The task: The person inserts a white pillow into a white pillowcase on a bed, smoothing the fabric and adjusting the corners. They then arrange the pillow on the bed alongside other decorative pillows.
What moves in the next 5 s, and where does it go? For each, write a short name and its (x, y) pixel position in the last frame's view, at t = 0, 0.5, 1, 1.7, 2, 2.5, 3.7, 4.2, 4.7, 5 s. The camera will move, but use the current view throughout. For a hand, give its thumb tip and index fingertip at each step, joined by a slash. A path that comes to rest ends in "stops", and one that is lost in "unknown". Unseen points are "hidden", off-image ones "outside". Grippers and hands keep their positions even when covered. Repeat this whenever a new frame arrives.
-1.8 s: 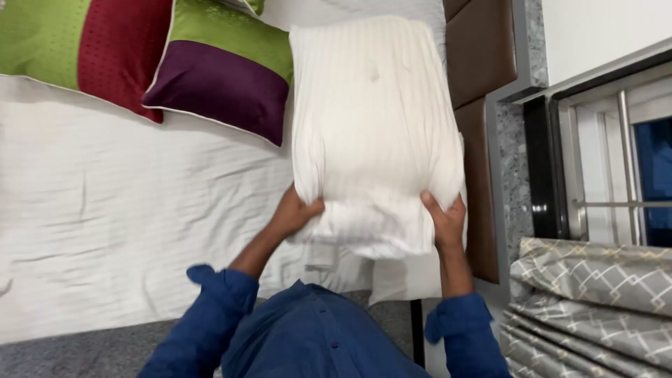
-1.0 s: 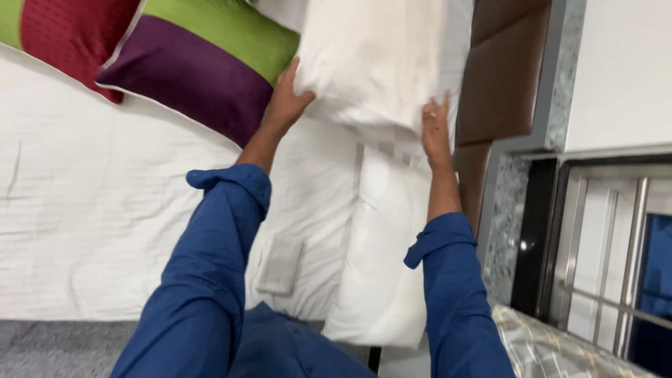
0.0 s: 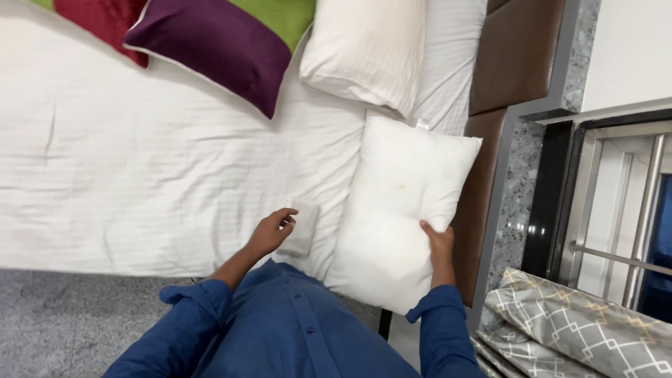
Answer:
white pillow with tag: (401, 212) (368, 201) (127, 214) (104, 206) (118, 180) (24, 136) stops
white pillowcase: (300, 229) (300, 229) (300, 229) (300, 229) (300, 229) (303, 210) (131, 186) (89, 177) (83, 172) (90, 168)
left hand: (293, 225)/(296, 213) (204, 248)/(208, 236) outside/(3, 250) outside/(3, 239) (7, 218)/(26, 225) (72, 230)/(70, 221) (88, 218)/(96, 197) (64, 180)/(68, 165) (43, 171)/(52, 155) (47, 194)/(46, 161)
right hand: (418, 221)/(430, 220) (353, 234)/(364, 219) (110, 267)/(115, 246) (78, 208)/(86, 187) (136, 167)/(126, 155) (280, 220)/(304, 214) (119, 198)/(139, 169) (76, 193)/(86, 178) (60, 215)/(54, 182) (91, 202)/(79, 189)

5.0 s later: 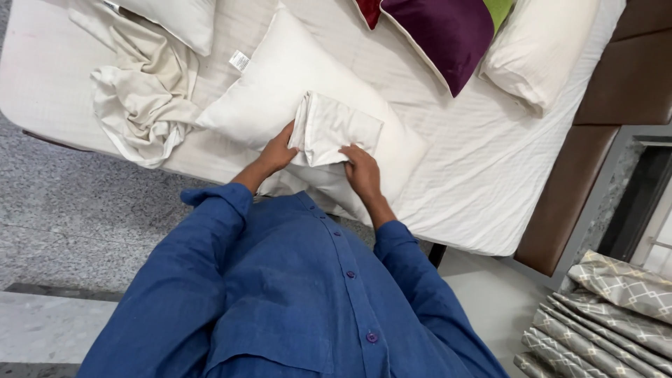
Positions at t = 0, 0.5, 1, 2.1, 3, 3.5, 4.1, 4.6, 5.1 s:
white pillowcase: (336, 130) (347, 111) (335, 116) (368, 123) (368, 131) (381, 141) (350, 148) (358, 104) (382, 113)
left hand: (298, 149)/(295, 118) (293, 150)/(293, 123) (292, 151)/(294, 130) (281, 130)/(286, 119) (273, 138)/(270, 134) (346, 163)/(329, 145) (243, 195)/(223, 183) (117, 114)/(90, 76) (238, 197)/(226, 170)
right hand: (348, 163)/(342, 150) (408, 69)/(417, 57) (352, 104)/(352, 90) (426, 195)/(424, 188) (415, 164)/(418, 164) (352, 211)/(338, 192) (396, 188)/(391, 176) (525, 31)/(518, 25) (496, 163)/(500, 140)

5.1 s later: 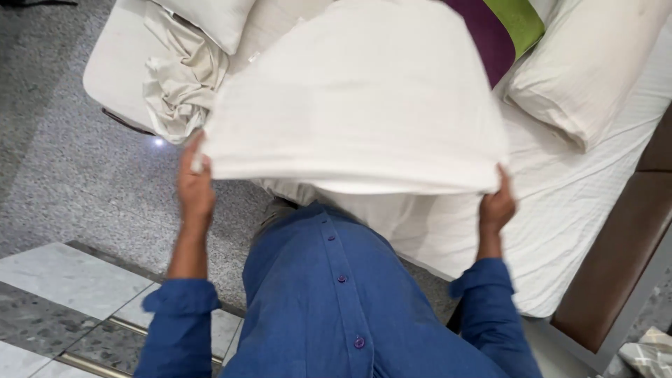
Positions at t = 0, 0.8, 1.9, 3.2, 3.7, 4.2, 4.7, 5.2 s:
white pillow with tag: (373, 208) (373, 208) (373, 208) (350, 134) (374, 177) (341, 172) (335, 150) (398, 170)
white pillowcase: (355, 105) (336, 123) outside (267, 38) (292, 76) (292, 66) (293, 73) (299, 73)
left hand: (207, 156)/(202, 131) (236, 139)/(246, 128) (257, 116)/(277, 110) (284, 131)/(274, 118) (292, 171)/(279, 165) (284, 164)/(293, 152) (306, 146)/(301, 122) (319, 147)/(313, 124)
right hand: (496, 190)/(500, 164) (502, 168)/(496, 157) outside (417, 171)/(414, 183) (453, 204)/(458, 204) (348, 121)/(363, 103) (365, 146)/(378, 140) (452, 181)/(459, 179)

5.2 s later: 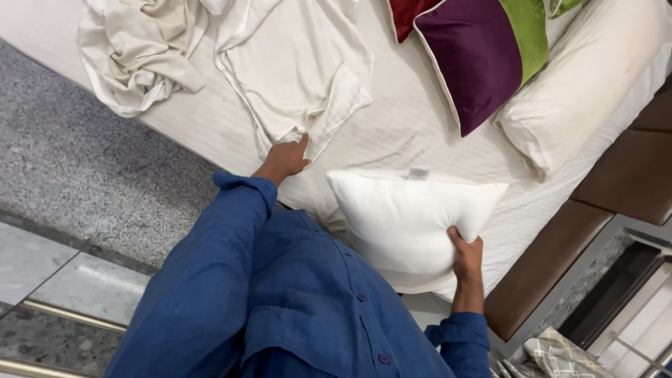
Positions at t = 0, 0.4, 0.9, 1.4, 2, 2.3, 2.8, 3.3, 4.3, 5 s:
white pillow with tag: (410, 229) (401, 208) (400, 215) (405, 176) (403, 174) (414, 197) (446, 246) (454, 260) (443, 247) (497, 280)
white pillowcase: (296, 68) (302, 73) (306, 60) (319, 53) (321, 52) (333, 48) (361, 81) (369, 93) (336, 100) outside
left hand: (310, 160)/(304, 131) (290, 131)/(292, 124) (283, 123)/(277, 125) (303, 123)/(300, 106) (329, 101)/(330, 104) (344, 105)/(346, 107) (365, 152)/(369, 143) (376, 182)/(377, 175) (300, 170)/(279, 157) (307, 43)/(297, 26)
right hand: (447, 228)/(451, 222) (440, 211)/(445, 205) (405, 160)/(405, 162) (377, 172)/(388, 169) (363, 181)/(379, 158) (360, 180)/(370, 161) (357, 171)/(371, 164) (359, 172)/(364, 166) (395, 191)/(417, 165) (455, 100)/(438, 109)

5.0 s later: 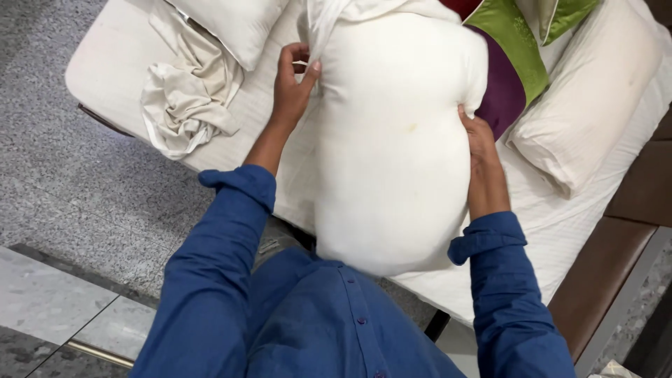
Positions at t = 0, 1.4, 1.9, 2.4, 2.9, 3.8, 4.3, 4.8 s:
white pillow with tag: (397, 142) (331, 178) (340, 178) (343, 162) (347, 170) (340, 166) (339, 173) (341, 173)
white pillowcase: (352, 11) (333, 57) (357, 61) (360, 72) (349, 66) (344, 85) (344, 102) (346, 88)
left hand: (318, 68)/(310, 57) (282, 143)/(269, 133) (329, 77)/(325, 68) (357, 85)/(350, 71) (381, 83)/(379, 85) (299, 104)/(293, 97) (275, 135)/(279, 121) (304, 137)/(287, 128)
right hand: (455, 107)/(442, 117) (384, 145)/(398, 139) (396, 122)/(408, 135) (360, 114)/(364, 106) (343, 126)/(351, 117) (383, 126)/(391, 122) (395, 148)/(392, 148) (377, 154)/(387, 151)

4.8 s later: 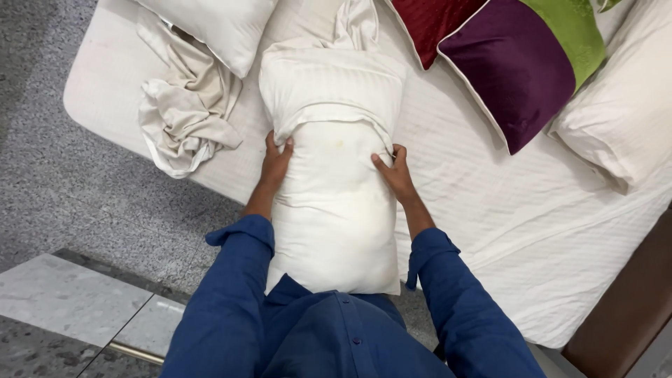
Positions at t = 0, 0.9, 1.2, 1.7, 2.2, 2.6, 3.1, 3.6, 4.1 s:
white pillow with tag: (334, 176) (325, 174) (331, 180) (329, 188) (327, 191) (329, 191) (332, 193) (341, 188) (347, 186)
white pillowcase: (334, 79) (322, 74) (326, 71) (322, 89) (318, 102) (324, 108) (329, 122) (345, 115) (356, 94)
left hand: (290, 139)/(273, 129) (285, 167)/(265, 153) (288, 170)/(265, 145) (285, 165)/(269, 143) (290, 159)/(295, 153) (290, 180)/(299, 178) (277, 190)/(277, 180) (297, 157)/(285, 144) (285, 177)/(286, 166)
right hand: (373, 153)/(386, 147) (367, 196)/(384, 186) (385, 199)/(392, 185) (379, 177)/(395, 158) (371, 144)/(370, 140) (376, 147)/(375, 143) (376, 183)/(380, 176) (394, 164)/(407, 152) (400, 170)/(409, 158)

